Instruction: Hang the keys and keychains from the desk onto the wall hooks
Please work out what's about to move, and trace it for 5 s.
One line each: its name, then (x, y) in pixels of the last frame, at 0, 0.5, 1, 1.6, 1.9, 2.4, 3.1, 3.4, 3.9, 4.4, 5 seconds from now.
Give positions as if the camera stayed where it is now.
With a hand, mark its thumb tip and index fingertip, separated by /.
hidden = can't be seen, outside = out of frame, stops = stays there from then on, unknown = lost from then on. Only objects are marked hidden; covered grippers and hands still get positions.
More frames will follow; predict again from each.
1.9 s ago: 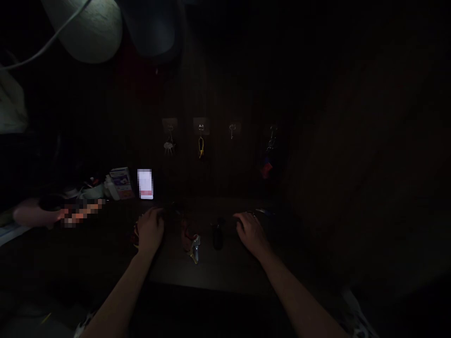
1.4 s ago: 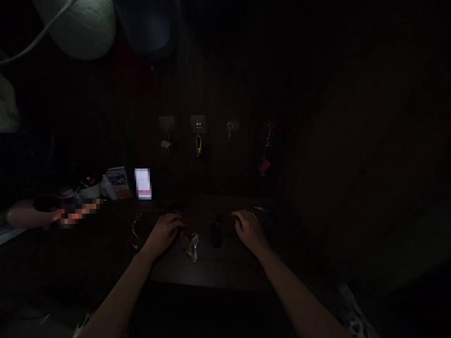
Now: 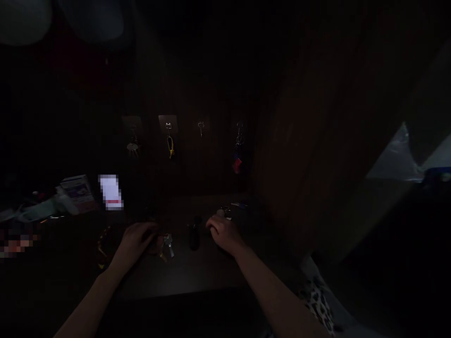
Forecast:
keys on red cord: (166, 244) (162, 245) (162, 245) (162, 238) (164, 215) (160, 178) (165, 152) (167, 149) (168, 150) (168, 145) (170, 149)
left hand: (154, 233)/(158, 228) (156, 218)/(159, 219) (162, 215)/(162, 215) (164, 206)/(166, 205) (163, 190)/(168, 188) (163, 170)/(162, 159) (163, 138)/(163, 132) (167, 135)/(169, 131) (170, 138)/(172, 134) (170, 148)/(167, 136) (159, 177)/(162, 169)

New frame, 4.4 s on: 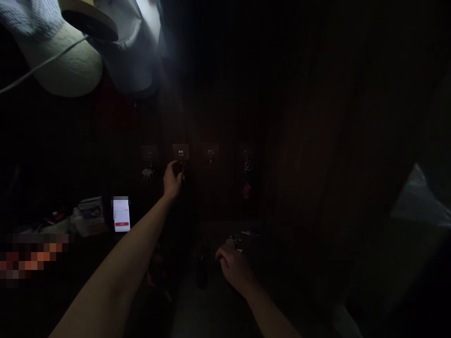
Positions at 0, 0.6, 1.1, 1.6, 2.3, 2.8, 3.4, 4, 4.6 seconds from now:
brown strap keychain: (158, 276) (158, 276) (158, 276) (158, 276) (171, 282) (178, 264) (181, 260) (178, 250) (179, 243)
left hand: (181, 173)/(179, 162) (169, 201)/(172, 193) (151, 229)/(152, 223) (140, 251)/(145, 245) (171, 258)/(180, 253) (177, 241)/(180, 234) (182, 239)/(183, 233) (181, 239)/(180, 233) (180, 235)/(188, 233)
right hand: (225, 258)/(216, 261) (224, 258)/(216, 262) (224, 258)/(216, 262) (223, 257)/(215, 261) (223, 258)/(215, 261) (221, 261)/(212, 264) (200, 271)/(192, 259) (189, 241)/(189, 222) (190, 230)/(189, 229)

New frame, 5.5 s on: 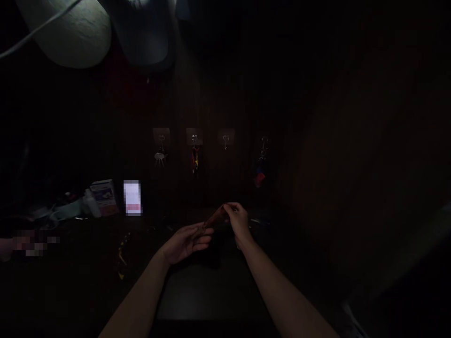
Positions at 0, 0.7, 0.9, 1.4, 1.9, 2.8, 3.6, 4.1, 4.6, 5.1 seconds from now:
brown strap keychain: (215, 219) (215, 218) (216, 216) (217, 214) (199, 192) (194, 158) (196, 159) (202, 159) stops
left hand: (199, 229)/(207, 224) (201, 232)/(207, 221) (204, 235)/(207, 218) (205, 236)/(206, 218) (194, 219)/(194, 214) (193, 220)/(194, 216) (195, 222)/(196, 217) (195, 222)/(196, 217) (192, 221)/(194, 217) (185, 220)/(186, 218)
right hand: (225, 204)/(226, 205) (225, 203)/(226, 203) (226, 201)/(227, 201) (227, 199)/(228, 199) (202, 176)/(202, 175) (194, 143)/(190, 140) (198, 155)/(195, 152) (207, 178)/(208, 165) (235, 225)/(228, 222) (249, 232)/(240, 230)

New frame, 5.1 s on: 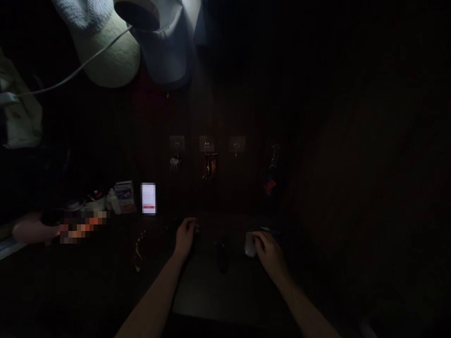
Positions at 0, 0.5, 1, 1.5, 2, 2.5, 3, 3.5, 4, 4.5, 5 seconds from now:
red and yellow braided keychain: (139, 250) (139, 250) (139, 250) (139, 251) (144, 252) (155, 247) (173, 224) (182, 212) (188, 186) (207, 158) (203, 160)
left hand: (195, 222)/(196, 221) (195, 236)/(198, 234) (154, 231)/(158, 226) (145, 236)/(144, 235) (154, 226)/(157, 223) (166, 217)/(168, 214) (187, 203)/(189, 197) (198, 195)/(201, 189) (206, 170)/(208, 168) (212, 149)/(212, 144) (205, 151)/(204, 149)

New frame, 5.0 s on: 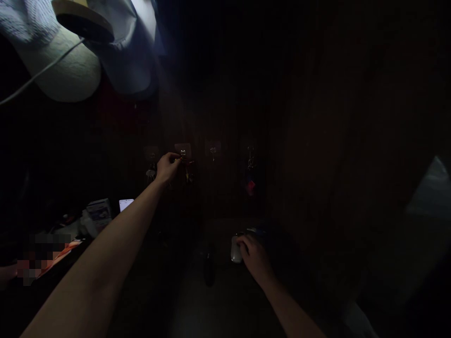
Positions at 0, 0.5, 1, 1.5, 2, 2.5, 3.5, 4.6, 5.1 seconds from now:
red and yellow braided keychain: (180, 169) (182, 176) (183, 176) (182, 178) (179, 182) stops
small black key on ring: (157, 242) (157, 242) (157, 242) (157, 242) (157, 242) (157, 242) (157, 242) hidden (185, 246)
left hand: (181, 160)/(181, 157) (179, 176)/(179, 171) (178, 171)/(183, 162) (174, 179)/(180, 167) (170, 209)/(174, 202) (179, 243)/(184, 234) (199, 263)/(202, 255) (179, 251)/(183, 243) (183, 248)/(188, 241)
right hand: (243, 244)/(235, 245) (242, 243)/(235, 245) (242, 243)/(235, 245) (242, 244)/(235, 245) (242, 244)/(235, 245) (244, 243)/(237, 242) (260, 241)/(249, 231) (236, 248)/(230, 243) (239, 245)/(233, 243)

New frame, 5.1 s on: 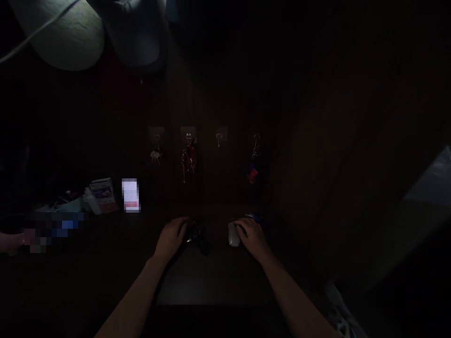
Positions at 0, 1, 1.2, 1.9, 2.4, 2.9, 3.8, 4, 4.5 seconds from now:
small black key on ring: (187, 225) (204, 225) (203, 224) (222, 169) (218, 148) stops
left hand: (186, 226)/(190, 221) (201, 226)/(202, 224) (199, 225)/(201, 224) (184, 211)/(189, 216) (186, 211)/(190, 217) (186, 211)/(190, 217) (186, 211)/(191, 217) (187, 211)/(191, 217) (191, 215)/(194, 220)
right hand: (238, 227)/(232, 225) (210, 225)/(206, 224) (206, 224)/(202, 226) (226, 166)/(226, 170) (221, 143)/(221, 146) (222, 149)/(222, 153) (227, 187)/(226, 189) (225, 202)/(224, 200) (216, 232)/(209, 231)

